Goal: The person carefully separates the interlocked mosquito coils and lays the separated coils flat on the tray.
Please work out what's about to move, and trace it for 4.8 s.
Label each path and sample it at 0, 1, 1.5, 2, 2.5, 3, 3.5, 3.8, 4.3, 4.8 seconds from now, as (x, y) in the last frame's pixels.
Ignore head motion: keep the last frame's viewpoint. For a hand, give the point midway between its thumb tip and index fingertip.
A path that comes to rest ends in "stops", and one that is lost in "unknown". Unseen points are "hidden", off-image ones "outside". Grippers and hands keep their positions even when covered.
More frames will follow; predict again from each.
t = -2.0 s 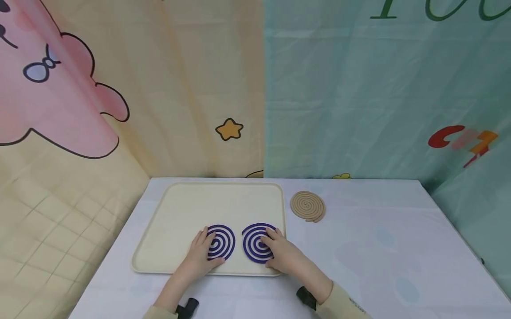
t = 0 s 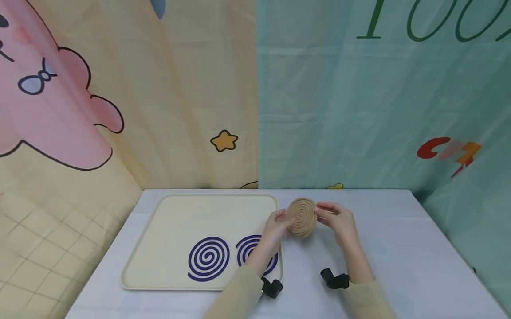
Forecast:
tan spiral mosquito coil: (301, 217) (273, 233) (267, 232) (267, 236) (269, 235) (269, 233) (274, 239) (270, 232) (275, 243) (278, 244)
tan spiral mosquito coil: (302, 217) (274, 233) (268, 232) (270, 237) (273, 235) (275, 234) (281, 242) (277, 235) (283, 244) (288, 244)
left hand: (288, 216) (267, 222) (262, 222) (268, 228) (266, 225) (270, 226) (278, 234) (273, 230) (278, 239) (280, 239)
right hand: (316, 207) (290, 224) (286, 234) (286, 236) (289, 229) (286, 234) (289, 231) (290, 230) (289, 236) (285, 241)

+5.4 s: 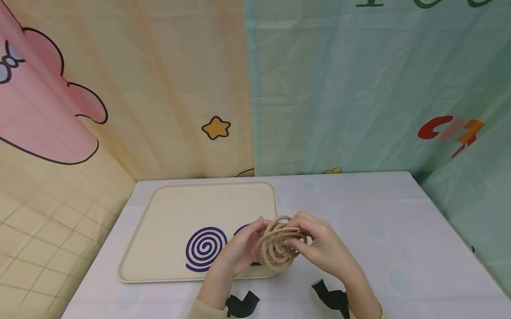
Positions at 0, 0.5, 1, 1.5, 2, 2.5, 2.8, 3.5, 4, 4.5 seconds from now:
tan spiral mosquito coil: (277, 243) (277, 246) (277, 239) (274, 243) (265, 231) (267, 230) (269, 231) (271, 234) stops
tan spiral mosquito coil: (284, 239) (286, 248) (284, 244) (282, 247) (273, 234) (284, 232) (284, 233) stops
left hand: (272, 224) (277, 231) (276, 229) (278, 232) (264, 225) (268, 227) (271, 232) (270, 231) (266, 230) (263, 229)
right hand: (282, 243) (284, 252) (289, 241) (286, 244) (288, 217) (276, 232) (284, 234) (282, 228) (291, 228) (287, 229)

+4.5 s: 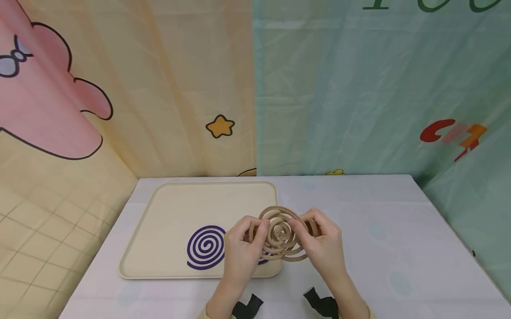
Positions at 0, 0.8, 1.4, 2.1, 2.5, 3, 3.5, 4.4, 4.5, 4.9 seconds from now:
tan spiral mosquito coil: (271, 233) (258, 220) (262, 241) (269, 238) (264, 227) (271, 230) (266, 226) (266, 237) stops
tan spiral mosquito coil: (289, 234) (271, 221) (273, 243) (278, 239) (273, 230) (285, 235) (290, 225) (301, 240) (301, 238) (302, 234)
left hand: (266, 227) (258, 218) (270, 238) (270, 228) (268, 223) (277, 227) (271, 227) (266, 236) (266, 234) (261, 226)
right hand: (290, 228) (281, 233) (290, 228) (288, 218) (278, 223) (279, 228) (294, 225) (297, 230) (298, 230) (306, 223)

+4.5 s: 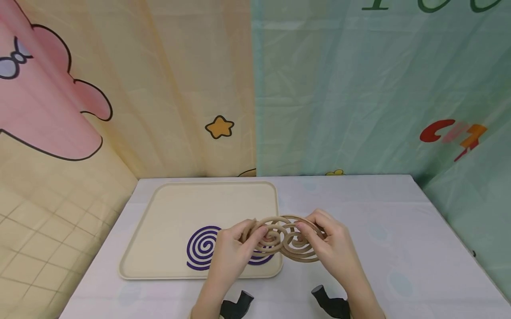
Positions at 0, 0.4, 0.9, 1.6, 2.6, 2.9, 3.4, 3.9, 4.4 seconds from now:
tan spiral mosquito coil: (265, 237) (263, 234) (260, 231) (256, 224) (223, 206) (218, 206) (214, 208) stops
tan spiral mosquito coil: (300, 238) (301, 235) (302, 227) (293, 221) (261, 205) (258, 209) (254, 208) stops
left hand: (265, 235) (260, 227) (252, 221) (249, 216) (213, 205) (205, 205) (200, 206) (209, 214) (215, 220)
right hand: (297, 230) (305, 224) (308, 211) (290, 208) (268, 197) (264, 201) (264, 203) (265, 201) (259, 199)

